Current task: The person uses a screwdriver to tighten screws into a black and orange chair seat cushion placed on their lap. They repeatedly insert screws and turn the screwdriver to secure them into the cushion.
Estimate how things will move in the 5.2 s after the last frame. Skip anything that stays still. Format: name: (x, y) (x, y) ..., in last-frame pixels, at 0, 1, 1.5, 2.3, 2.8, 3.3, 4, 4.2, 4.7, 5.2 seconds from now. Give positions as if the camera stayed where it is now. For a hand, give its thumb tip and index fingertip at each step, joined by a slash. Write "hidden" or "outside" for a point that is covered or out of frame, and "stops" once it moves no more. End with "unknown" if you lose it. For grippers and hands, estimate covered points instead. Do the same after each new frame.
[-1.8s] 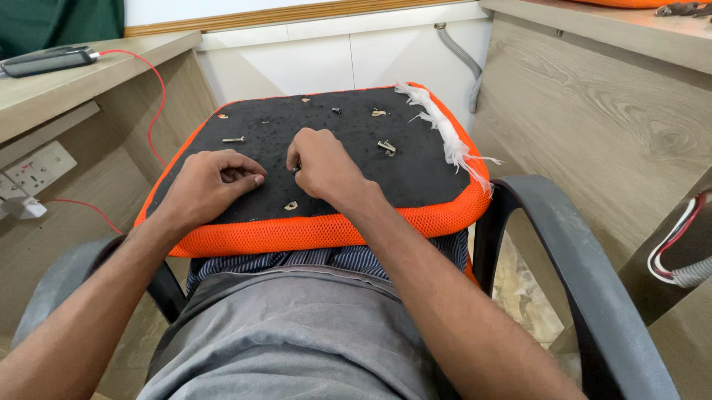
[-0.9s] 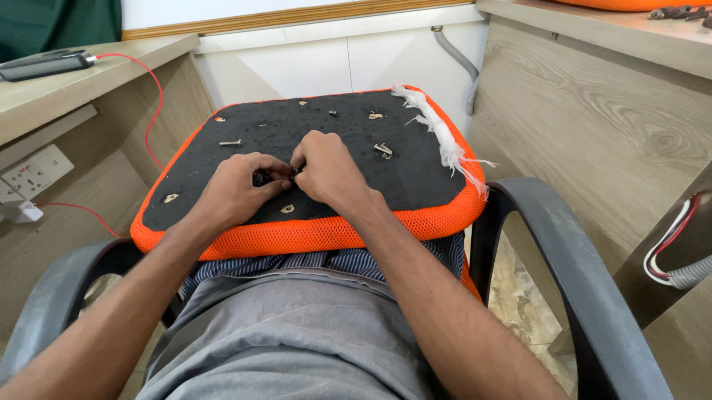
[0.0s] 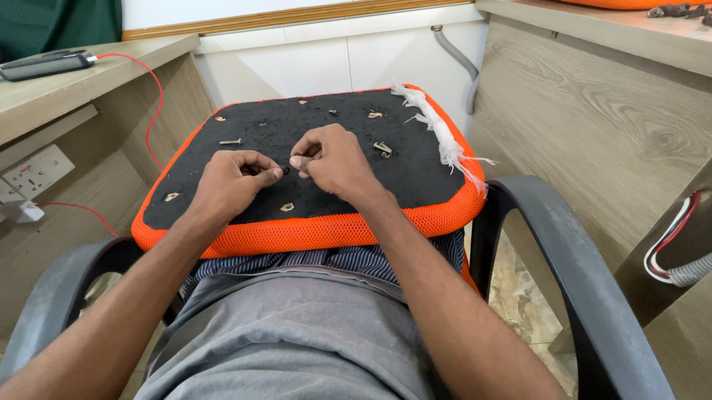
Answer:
small black screw: (293, 171) (293, 169) (274, 163) (245, 154) (236, 161) stops
left hand: (278, 176)/(277, 175) (286, 184)/(286, 164) (278, 171)/(281, 150) (246, 161)/(248, 147) (230, 164)/(233, 154) (230, 167)/(232, 159) (232, 168)/(234, 160) (233, 168)/(234, 161) (234, 165)/(235, 160) (229, 161)/(230, 157)
right hand: (292, 161)/(293, 156) (302, 176)/(300, 162) (277, 166)/(276, 162) (332, 170)/(333, 153) (321, 168)/(312, 156) (320, 170)/(311, 158) (323, 170)/(312, 158) (326, 171)/(313, 160) (325, 170)/(313, 156) (318, 164)/(306, 154)

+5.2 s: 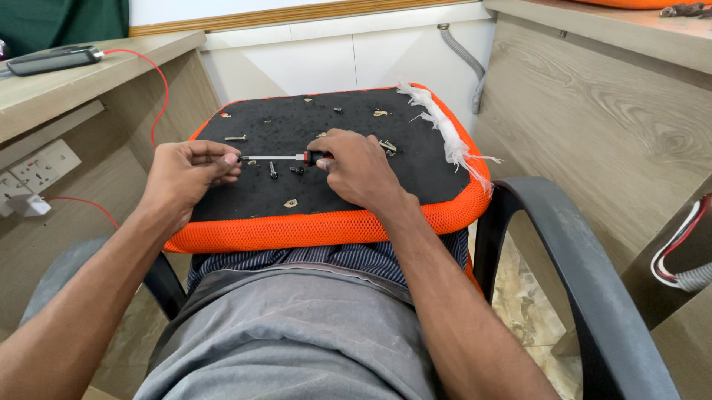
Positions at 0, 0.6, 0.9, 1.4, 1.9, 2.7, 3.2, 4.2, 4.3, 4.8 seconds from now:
red and black screwdriver: (309, 158) (310, 165) (311, 162) (324, 148) (336, 133) (330, 140) (340, 118) (301, 101) (300, 103) (278, 92)
small black screw: (238, 158) (239, 158) (241, 152) (261, 130) (280, 102) (276, 113) (279, 139) (286, 191) stops
left hand: (233, 158)/(235, 154) (233, 161)/(235, 152) (237, 158)/(237, 149) (241, 159)/(241, 148) (267, 182)/(272, 171) (287, 202)/(295, 191) (290, 205)/(293, 187) (289, 202)/(289, 189) stops
right hand: (323, 163)/(310, 152) (320, 155)/(310, 156) (310, 177)/(308, 160) (324, 161)/(320, 145) (334, 143)/(336, 135) (332, 151)/(333, 132) (348, 71)/(342, 106) (280, 61)/(307, 76) (277, 68)/(308, 82) (260, 87)/(279, 75)

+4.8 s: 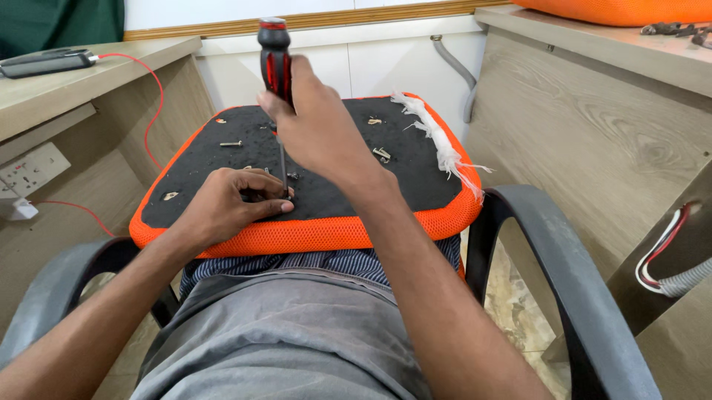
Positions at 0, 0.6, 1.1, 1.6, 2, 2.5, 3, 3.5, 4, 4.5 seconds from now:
red and black screwdriver: (279, 100) (271, 105) (273, 110) (265, 110) (271, 109) (274, 109) (272, 102) (270, 109) (277, 107) (280, 108)
left hand: (288, 208)/(286, 195) (289, 203)/(285, 191) (285, 191)/(284, 183) (284, 190)/(287, 189) (280, 179)/(290, 175) (289, 177)/(285, 176) (283, 176)/(290, 173) (285, 176)/(286, 176) (287, 178)/(290, 177) (285, 178)/(292, 189)
right hand: (262, 94)/(280, 83) (252, 111)/(256, 107) (250, 127)/(284, 133) (246, 114)/(263, 96) (245, 108)/(257, 103) (259, 118)/(279, 105) (271, 109)/(259, 96) (255, 116)/(269, 110) (275, 116)/(271, 112) (266, 114)/(263, 113)

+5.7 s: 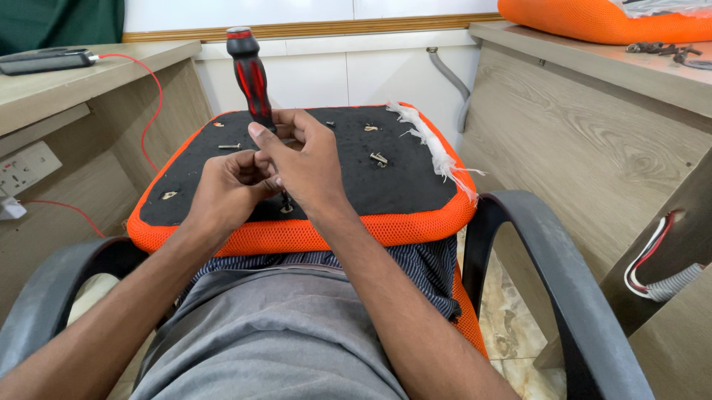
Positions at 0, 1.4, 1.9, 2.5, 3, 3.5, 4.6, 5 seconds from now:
red and black screwdriver: (261, 113) (283, 115) (286, 113) (275, 104) (270, 115) stops
left hand: (283, 180)/(281, 177) (286, 182)/(291, 180) (285, 180)/(294, 186) (280, 179)/(294, 188) (283, 180)/(289, 174) (283, 180)/(291, 179) (282, 178)/(293, 183) (285, 185)/(294, 192)
right hand: (255, 128)/(262, 117) (263, 126)/(285, 126) (275, 122)/(292, 110) (270, 110)/(273, 111) (251, 117)/(259, 106) (257, 122)/(253, 107) (269, 117)/(260, 109) (258, 123)/(249, 111)

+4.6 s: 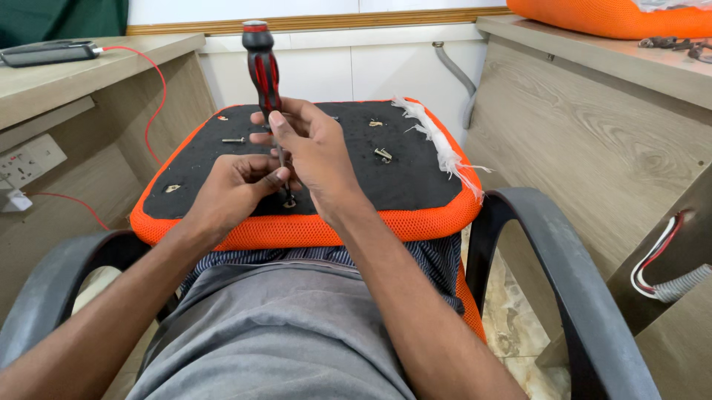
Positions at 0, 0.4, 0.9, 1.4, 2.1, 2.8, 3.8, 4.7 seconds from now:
right hand: (273, 112)/(264, 104) (262, 118)/(254, 106) (258, 114)/(267, 104) (247, 114)/(246, 110) (286, 110)/(266, 107) (269, 120)/(268, 121) (272, 113)/(273, 108) (271, 123)/(287, 116)

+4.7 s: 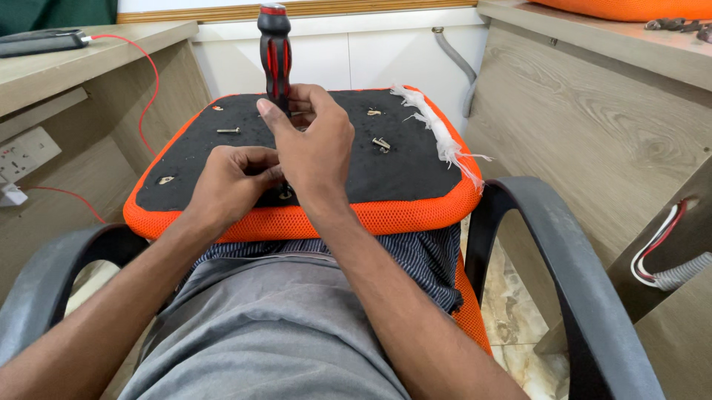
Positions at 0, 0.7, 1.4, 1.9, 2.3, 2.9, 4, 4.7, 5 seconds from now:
right hand: (266, 108)/(283, 101) (266, 108)/(283, 98) (268, 85)/(260, 70) (268, 89)/(275, 76) (264, 80)/(258, 76) (266, 93)/(274, 95) (267, 90)/(266, 74) (272, 110)/(264, 95) (260, 104)/(269, 87)

